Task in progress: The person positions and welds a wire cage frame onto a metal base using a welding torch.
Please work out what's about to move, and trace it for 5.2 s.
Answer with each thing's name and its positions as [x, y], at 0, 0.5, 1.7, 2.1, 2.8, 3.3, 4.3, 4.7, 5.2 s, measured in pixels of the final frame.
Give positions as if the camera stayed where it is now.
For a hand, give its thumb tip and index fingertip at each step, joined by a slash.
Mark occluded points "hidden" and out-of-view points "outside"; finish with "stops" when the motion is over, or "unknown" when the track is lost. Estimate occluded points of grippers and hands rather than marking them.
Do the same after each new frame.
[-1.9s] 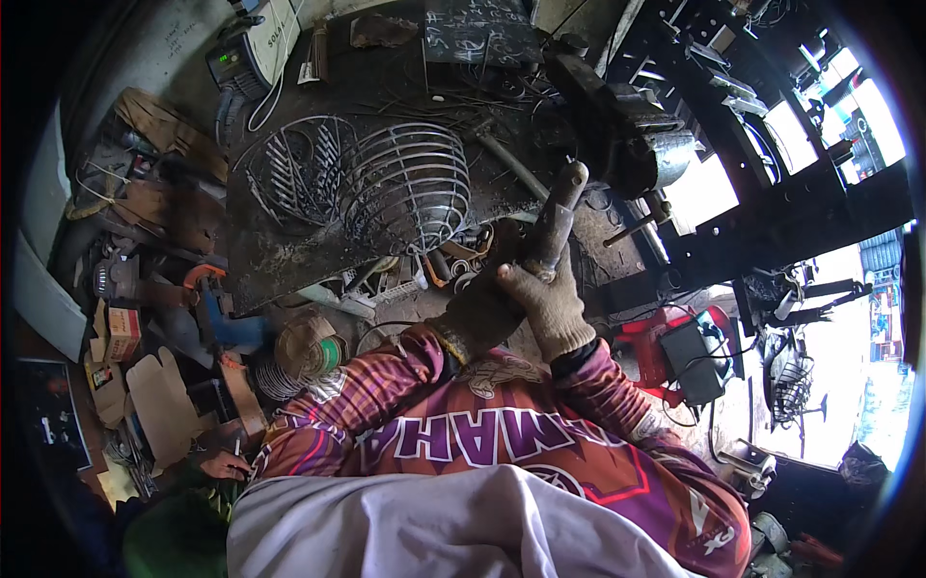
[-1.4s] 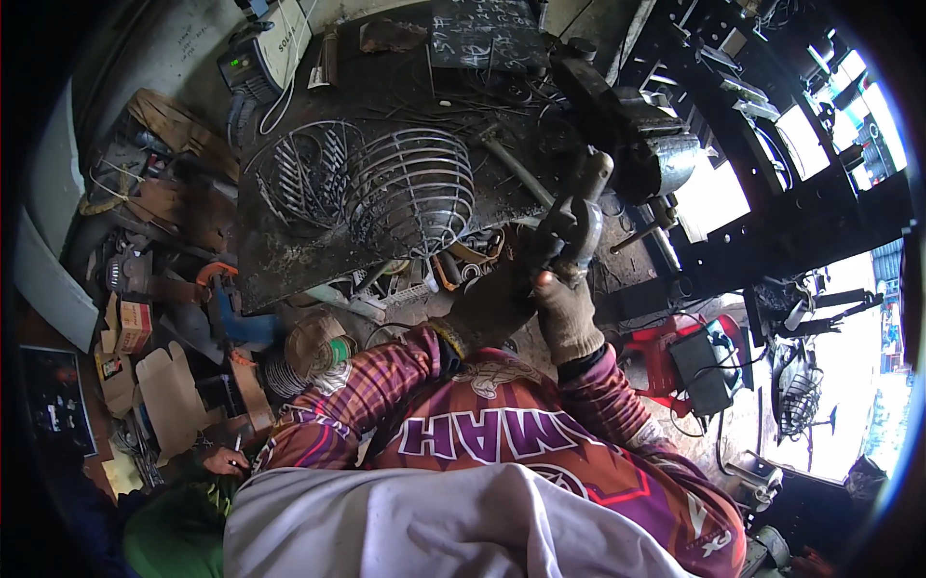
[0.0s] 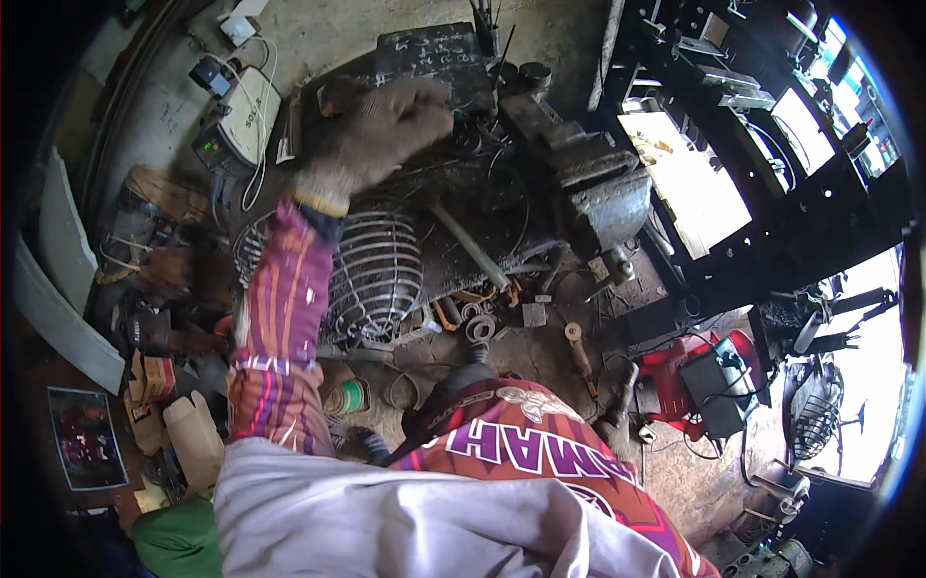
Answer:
welding electrode holder: [622, 394] [624, 436] [650, 371] [648, 372] [621, 398] [592, 388] [581, 392] [581, 398] [613, 422]
long thin welding rod: hidden hidden outside [609, 220] [577, 300] [501, 288] [464, 301] [473, 304] [566, 297]
left hand: [445, 121]/[444, 96] [491, 1]/[479, 4] outside [462, 58]/[505, 45] [441, 198]/[470, 153] [351, 208]/[376, 174] [333, 253]/[359, 215] [392, 286]/[421, 255] [347, 243]/[321, 209]
right hand: [597, 426]/[604, 415] [595, 445]/[602, 442] [611, 389]/[654, 356] [599, 421]/[647, 368] [567, 446]/[592, 402] [543, 442]/[559, 400] [533, 450]/[548, 402] [543, 455]/[561, 401] [574, 470]/[588, 418]

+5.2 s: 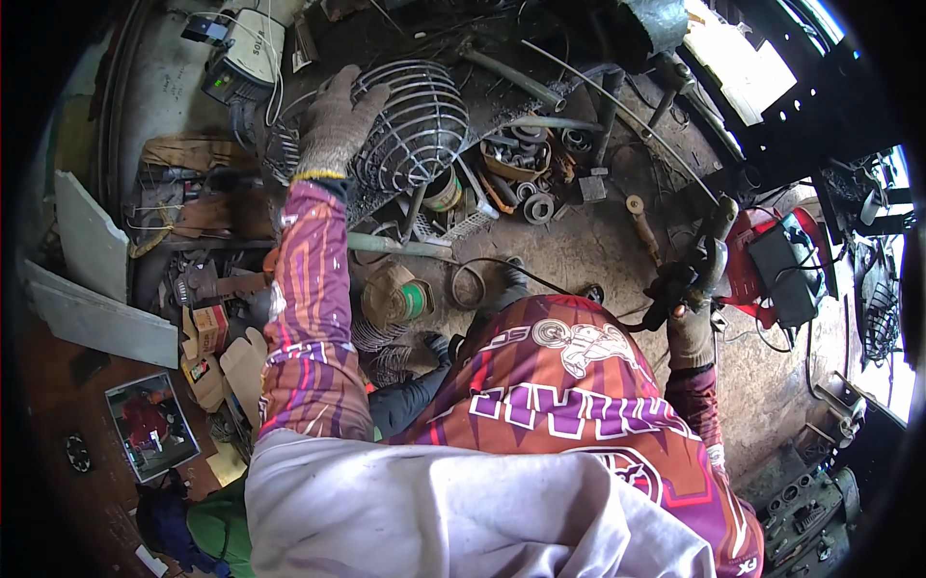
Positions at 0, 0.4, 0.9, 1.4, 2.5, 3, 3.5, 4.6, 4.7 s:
welding electrode holder: [709, 253] [692, 275] [674, 296] [674, 296] [654, 280] [652, 283] [666, 290] [672, 282] [673, 284]
long thin welding rod: [631, 111] [629, 128] [627, 146] [601, 179] [574, 185] [570, 186] [586, 184] [594, 160] [593, 165]
domed silver wire cage: [409, 124] [414, 131] [393, 150] [398, 156] [407, 159] [402, 159] [404, 168] [373, 166] [377, 166]
left hand: [383, 89]/[349, 71] [393, 75]/[374, 93] [337, 105]/[340, 105] [363, 103]/[361, 116] [381, 100]/[366, 107] [372, 101]/[357, 107] [375, 107]/[359, 126] [295, 124]/[306, 140] [305, 121]/[311, 137]
right hand: [677, 311]/[678, 258] [650, 327]/[677, 271] [631, 343]/[667, 292] [636, 346]/[652, 304] [617, 332]/[640, 289] [616, 337]/[639, 290] [629, 341]/[660, 286] stops

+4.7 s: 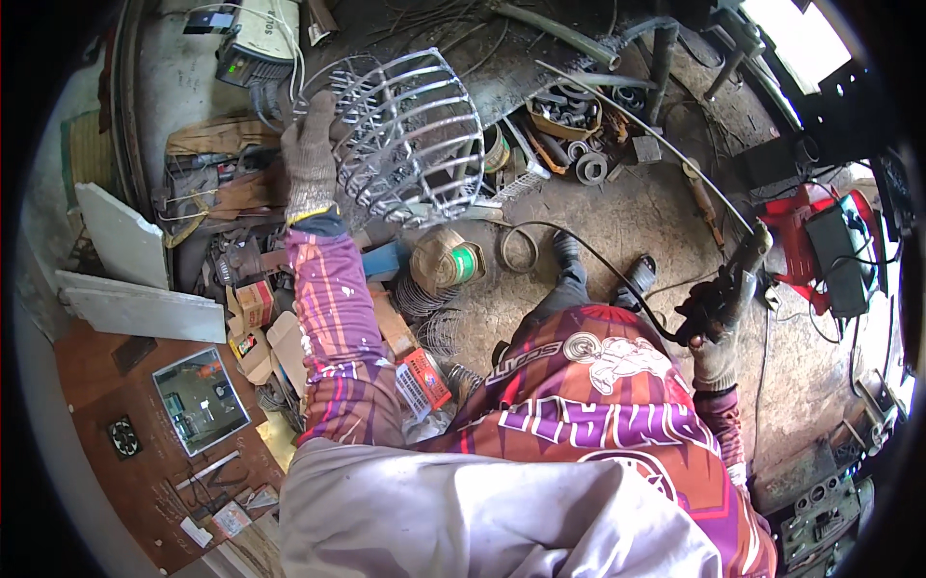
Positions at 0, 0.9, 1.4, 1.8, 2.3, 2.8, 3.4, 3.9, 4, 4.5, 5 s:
welding electrode holder: [736, 277] [704, 269] [695, 260] [799, 225] hidden hidden [789, 18] [762, 10] [748, 9] stops
long thin welding rod: [654, 133] [621, 157] [607, 145] [710, 12] hidden hidden hidden hidden hidden hidden hidden
domed silver wire cage: [408, 139] [426, 142] [429, 143] [431, 143] [439, 143] [440, 143] [433, 145] [429, 144] [434, 142] [415, 151] [387, 177]
small metal chipping hammer: hidden hidden hidden hidden hidden hidden [444, 47] [444, 47] [444, 47] [444, 47] [400, 52]
left hand: [318, 99]/[330, 114] [386, 74]/[374, 100] [383, 74]/[369, 100] [383, 75]/[377, 99] [388, 73]/[384, 92] [393, 73]/[391, 94] [389, 76]/[388, 96] [393, 76]/[391, 96] [398, 74]/[395, 97] [380, 99]/[378, 133] [315, 148]/[332, 158]
right hand: [692, 339]/[723, 273] [660, 328]/[693, 273] [653, 319]/[690, 262] [725, 337]/[759, 206] unknown

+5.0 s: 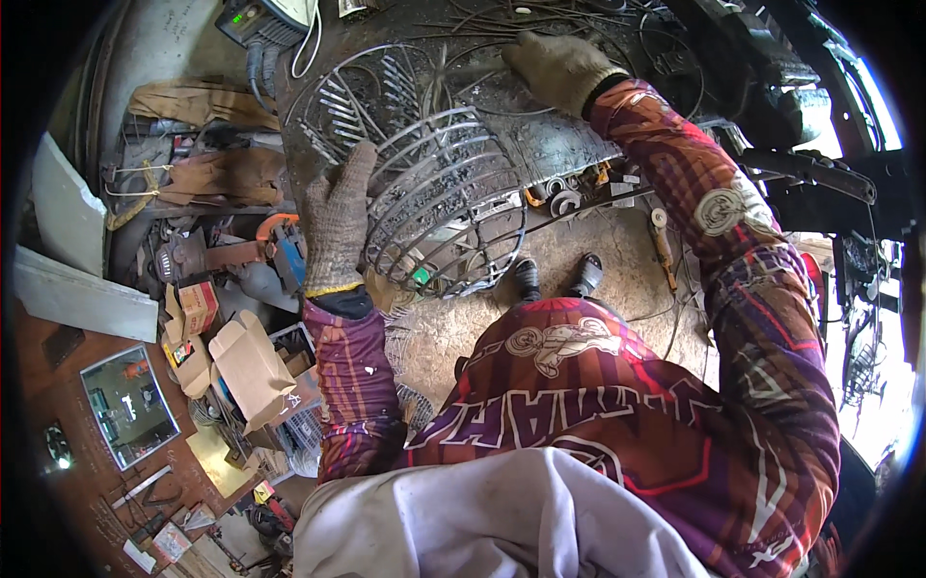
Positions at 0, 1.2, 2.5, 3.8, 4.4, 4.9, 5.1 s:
domed silver wire cage: [443, 202] [478, 169] stops
small metal chipping hammer: [477, 61] [604, 166] [599, 165] [619, 132] [613, 129] [584, 136] [585, 129]
left hand: [366, 145]/[371, 160] [463, 98]/[429, 111] stops
right hand: [528, 69]/[517, 53] [606, 230]/[616, 194] [603, 230]/[618, 185] [609, 203]/[625, 162] [602, 202]/[619, 158] [593, 198]/[604, 155] [589, 198]/[600, 155]

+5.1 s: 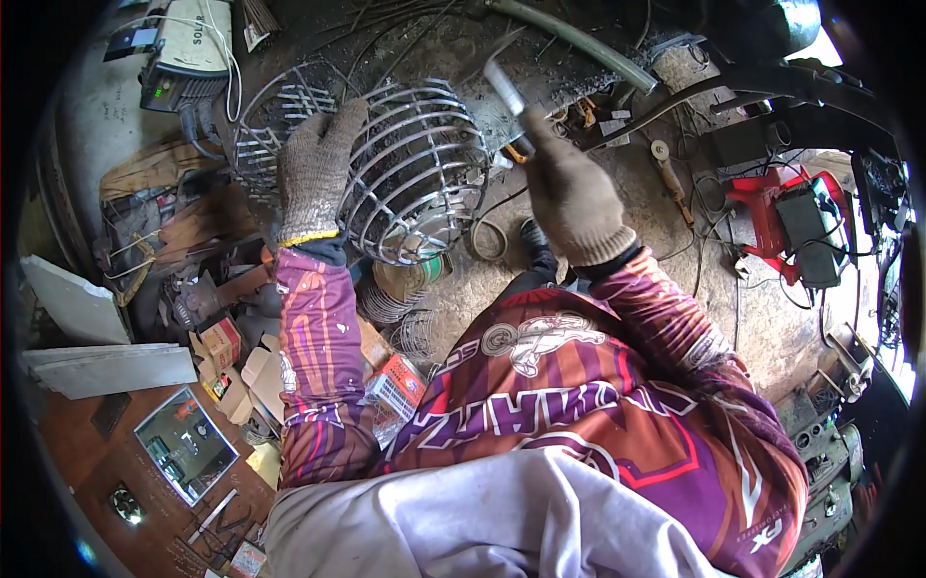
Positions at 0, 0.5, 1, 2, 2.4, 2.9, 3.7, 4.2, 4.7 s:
domed silver wire cage: [412, 171] [414, 171] [412, 172] [400, 184] [379, 207] [382, 202] [402, 164] [405, 171] [398, 172]
small metal chipping hammer: [506, 91] [521, 76] [509, 90] [601, 107] [603, 104] [605, 121] [587, 115] [609, 117] [599, 124]
left hand: [361, 104]/[348, 126] [361, 106]/[348, 127] [362, 103]/[349, 128] [282, 163]/[294, 166] [225, 205]/[255, 192] [228, 199]/[258, 189] [341, 134]/[317, 161] [312, 191]/[295, 182] [328, 147]/[307, 168]
right hand: [534, 169]/[535, 116] [535, 166]/[537, 107] [541, 166]/[536, 111] [600, 173]/[613, 127] [606, 176]/[617, 127] [609, 188]/[618, 142] [592, 187]/[602, 142] [609, 189]/[620, 141] [598, 197]/[609, 147]

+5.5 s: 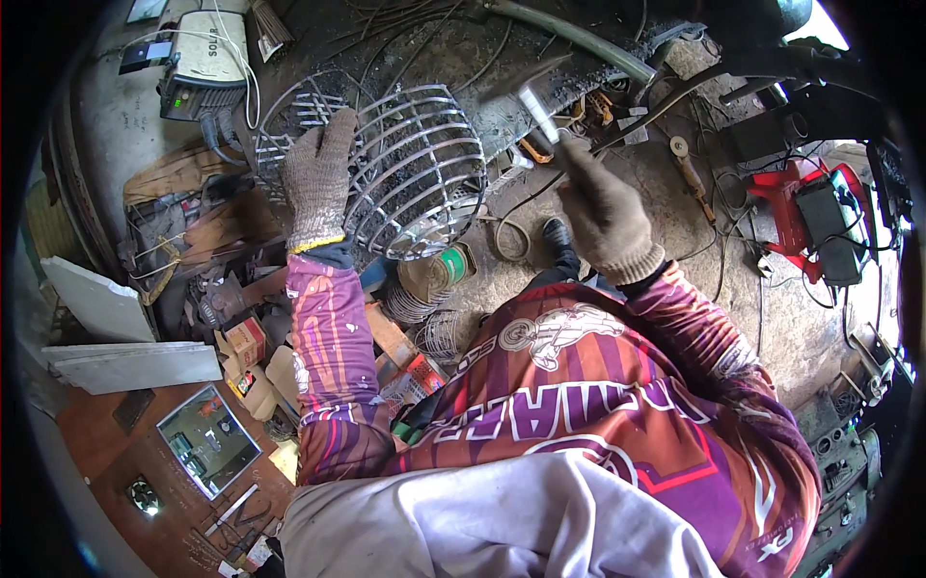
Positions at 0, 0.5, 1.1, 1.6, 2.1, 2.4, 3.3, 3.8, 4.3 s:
domed silver wire cage: [412, 171] [413, 175] [414, 174] [412, 176] [413, 175] [413, 175] [414, 175] [412, 179] [364, 190]
small metal chipping hammer: [540, 116] [521, 86] [520, 98] [508, 111] [507, 122] [506, 119] [514, 116] [523, 53] [444, 20]
left hand: [346, 116]/[342, 140] [353, 118]/[346, 145] [356, 117]/[349, 144] [353, 117]/[346, 142] [355, 115]/[348, 143] [352, 115]/[344, 142] [352, 113]/[346, 141] [345, 124]/[346, 141] [235, 193]/[262, 192]
right hand: [566, 191]/[563, 141] [562, 164]/[549, 113] [565, 172]/[551, 121] [562, 174]/[543, 125] [559, 184]/[542, 134] [555, 177]/[544, 126] [554, 179]/[541, 128] [552, 112]/[544, 67] [472, 39]/[473, 21]

